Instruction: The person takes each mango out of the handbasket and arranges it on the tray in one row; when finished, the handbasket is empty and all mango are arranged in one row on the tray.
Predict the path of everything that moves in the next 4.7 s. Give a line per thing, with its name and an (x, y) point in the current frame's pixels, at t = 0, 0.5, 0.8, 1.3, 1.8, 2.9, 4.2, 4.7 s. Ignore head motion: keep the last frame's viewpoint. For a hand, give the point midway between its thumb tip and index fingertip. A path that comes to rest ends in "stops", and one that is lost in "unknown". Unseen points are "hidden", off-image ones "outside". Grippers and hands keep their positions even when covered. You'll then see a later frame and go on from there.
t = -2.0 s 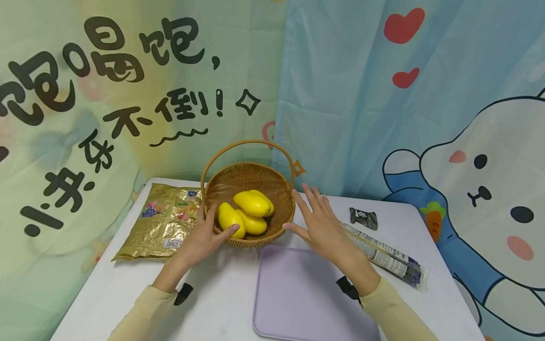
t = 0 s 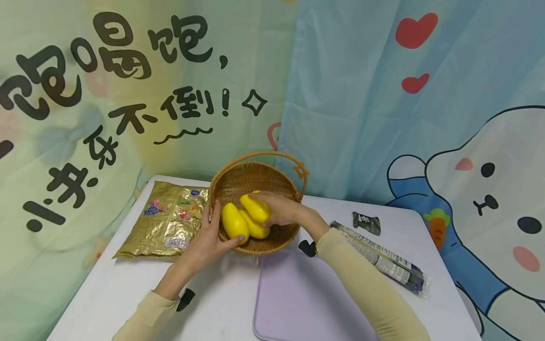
yellow mango: (255, 207) (256, 207) (259, 206) (275, 203) (292, 217) (292, 279) (277, 286) (270, 284)
right hand: (262, 208) (263, 208) (265, 205) (279, 204) (296, 219) (295, 274) (281, 281) (297, 257)

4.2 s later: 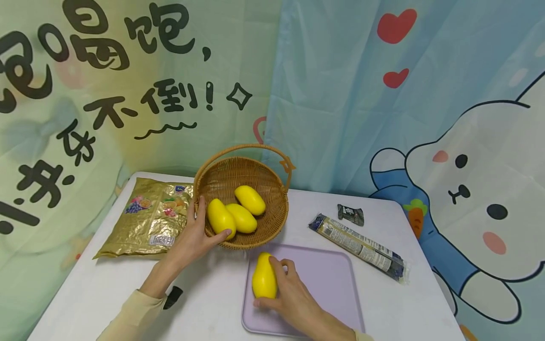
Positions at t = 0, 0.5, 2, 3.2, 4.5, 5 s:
yellow mango: (250, 200) (250, 200) (248, 198) (246, 199) (263, 194) (290, 206)
right hand: (269, 274) (284, 249) (256, 194) (256, 199) (270, 193) (297, 206)

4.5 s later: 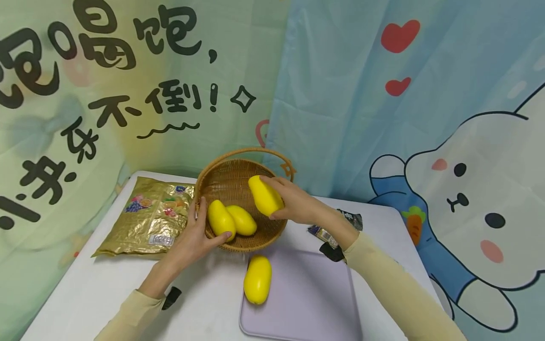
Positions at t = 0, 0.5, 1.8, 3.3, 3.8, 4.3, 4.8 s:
yellow mango: (265, 196) (291, 209) (285, 277) stops
right hand: (272, 195) (298, 209) (292, 271) (318, 235) (294, 209) (259, 196) (243, 198)

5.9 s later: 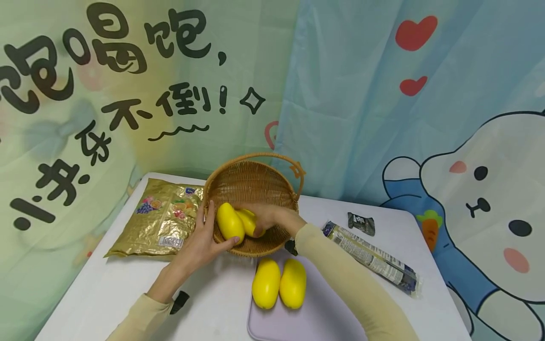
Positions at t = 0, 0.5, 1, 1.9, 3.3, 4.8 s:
yellow mango: (247, 223) (247, 221) (260, 210) (285, 204) (323, 285) (319, 288)
right hand: (250, 218) (251, 218) (263, 207) (288, 202) (324, 276) (331, 239)

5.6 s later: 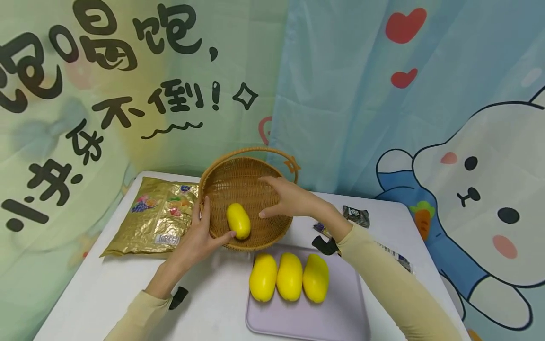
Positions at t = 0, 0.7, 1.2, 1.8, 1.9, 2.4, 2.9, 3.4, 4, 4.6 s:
yellow mango: (238, 221) (237, 220) (236, 221) (240, 215) (244, 212) (275, 201) (314, 217) (343, 256) (343, 279) (342, 280)
right hand: (265, 195) (244, 212) (241, 215) (245, 210) (248, 207) (278, 197) (317, 214) (344, 250) (344, 272) (343, 273)

